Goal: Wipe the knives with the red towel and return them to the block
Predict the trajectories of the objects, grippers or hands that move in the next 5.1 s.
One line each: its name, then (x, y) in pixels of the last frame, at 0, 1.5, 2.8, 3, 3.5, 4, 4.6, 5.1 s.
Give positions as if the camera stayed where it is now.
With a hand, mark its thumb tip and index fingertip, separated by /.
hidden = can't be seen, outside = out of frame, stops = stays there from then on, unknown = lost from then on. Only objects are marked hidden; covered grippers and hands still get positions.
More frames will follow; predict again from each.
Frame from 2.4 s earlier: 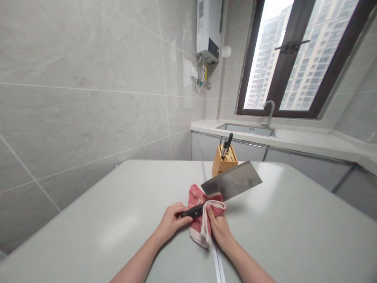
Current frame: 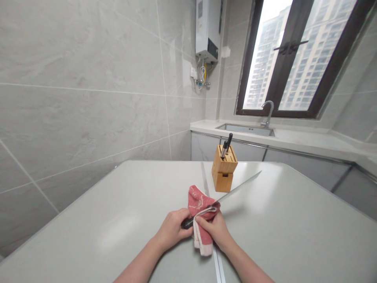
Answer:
steel cleaver with black handle: (226, 195) (227, 191) (225, 185) (225, 184) (224, 184) (222, 184) (218, 179) (211, 178)
red towel with white trim: (202, 216) (202, 218) (202, 217) (203, 217) (204, 217) (204, 217) (201, 220) (200, 224)
left hand: (193, 227)/(190, 226) (194, 220)/(194, 222) (191, 214)/(188, 223) (191, 213)/(188, 223) (193, 218)/(192, 225) (196, 227)/(190, 235) (198, 220)/(202, 229) (188, 209)/(187, 212)
right hand: (198, 216)/(200, 208) (197, 216)/(200, 207) (207, 207)/(201, 208) (209, 207)/(202, 207) (211, 206)/(203, 206) (207, 207)/(204, 208) (198, 216)/(195, 212) (198, 216)/(195, 216)

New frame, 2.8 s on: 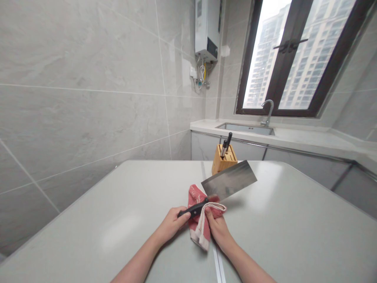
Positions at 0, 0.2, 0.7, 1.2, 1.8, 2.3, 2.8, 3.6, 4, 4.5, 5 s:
steel cleaver with black handle: (224, 184) (224, 183) (224, 183) (221, 183) (217, 178) (211, 177) (192, 186) (175, 190) (163, 187) (161, 185) (168, 186)
red towel with white trim: (202, 216) (203, 216) (203, 216) (204, 216) (201, 219) (200, 223) (201, 234) (199, 231) (198, 232) stops
left hand: (190, 213)/(188, 222) (191, 212)/(188, 222) (193, 217)/(191, 224) (196, 225)/(190, 234) (197, 219)/(201, 227) (187, 208)/(187, 211) (191, 213)/(194, 208) (189, 207)/(194, 206) (181, 199)/(184, 193) (179, 198)/(182, 192) (186, 206)/(190, 204)
right hand: (206, 206)/(201, 207) (209, 206)/(202, 206) (210, 204)/(202, 205) (207, 206)/(203, 207) (197, 214)/(195, 211) (197, 214)/(194, 215) (194, 220)/(189, 226) (192, 225)/(188, 215) (193, 225)/(187, 216) (192, 226)/(187, 218) (192, 228)/(187, 217)

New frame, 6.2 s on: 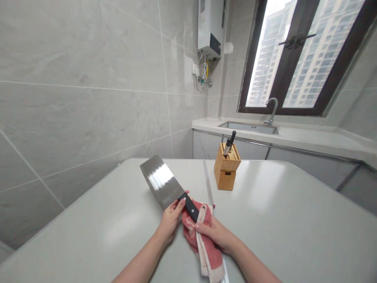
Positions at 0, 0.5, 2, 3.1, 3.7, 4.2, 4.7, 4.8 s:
steel cleaver with black handle: (165, 186) (158, 185) (183, 190) (214, 179) (216, 179) (219, 181) (223, 182) (223, 183)
red towel with white trim: hidden hidden (205, 241) (203, 227) (203, 225) stops
left hand: (184, 199)/(187, 193) (175, 193)/(178, 187) (195, 216)/(200, 211) (197, 216)/(188, 217) (198, 228)/(189, 227) (197, 228)/(187, 226) stops

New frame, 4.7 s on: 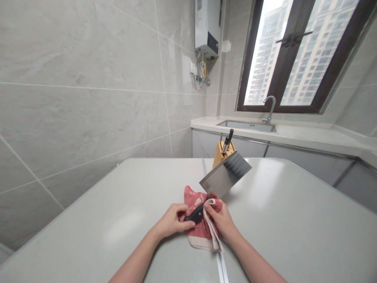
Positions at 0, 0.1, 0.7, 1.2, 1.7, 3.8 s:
steel cleaver with black handle: (221, 180) (221, 181) (224, 182) (225, 184) (223, 186) (226, 193)
red towel with white trim: (203, 222) (203, 222) (207, 217) (209, 217) (209, 216) (209, 213)
left hand: (194, 225)/(186, 222) (194, 224)/(186, 222) (194, 222)/(187, 219) (192, 220)/(185, 219) (190, 219)/(191, 217) (196, 215)/(193, 216)
right hand: (205, 204)/(206, 200) (206, 203)/(207, 201) (212, 197)/(211, 198) (214, 195)/(213, 195) (214, 195)/(212, 196) (211, 199)/(209, 196)

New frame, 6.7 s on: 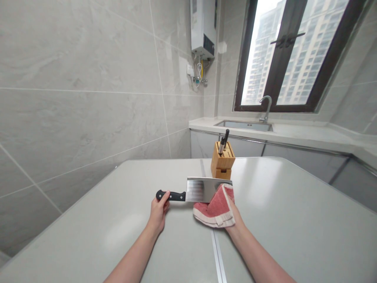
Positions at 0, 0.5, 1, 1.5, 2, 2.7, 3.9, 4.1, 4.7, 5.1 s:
steel cleaver with black handle: (203, 190) (202, 189) (203, 189) (209, 189) (214, 192) (221, 191) (220, 193) (221, 194) (218, 192) (218, 193)
red towel with white trim: (216, 209) (212, 210) (207, 212) (206, 212) (206, 212) (204, 213) (205, 215) (205, 216) (202, 218) (202, 218)
left hand: (170, 192)/(167, 194) (168, 191)/(165, 198) (169, 191)/(167, 198) (173, 194)/(171, 198) (179, 199)/(176, 203) (189, 210)/(182, 217) (188, 209)/(183, 212) (189, 211)/(184, 214) (182, 201)/(180, 203) (181, 201)/(180, 203)
right hand: (220, 191)/(220, 193) (216, 194)/(216, 190) (209, 200)/(208, 196) (208, 199)/(207, 196) (209, 197)/(208, 196) (205, 201)/(203, 197) (205, 201)/(203, 197) (205, 199)/(205, 197) (200, 210)/(198, 203) (200, 210)/(197, 204)

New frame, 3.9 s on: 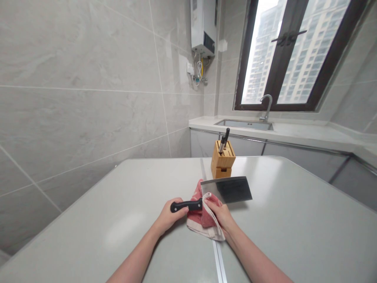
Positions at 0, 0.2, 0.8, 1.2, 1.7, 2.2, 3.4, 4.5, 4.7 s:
left hand: (188, 209)/(183, 212) (190, 210)/(184, 213) (182, 201)/(180, 202) stops
right hand: (205, 200)/(204, 196) (206, 199)/(206, 196) (200, 209)/(198, 202) stops

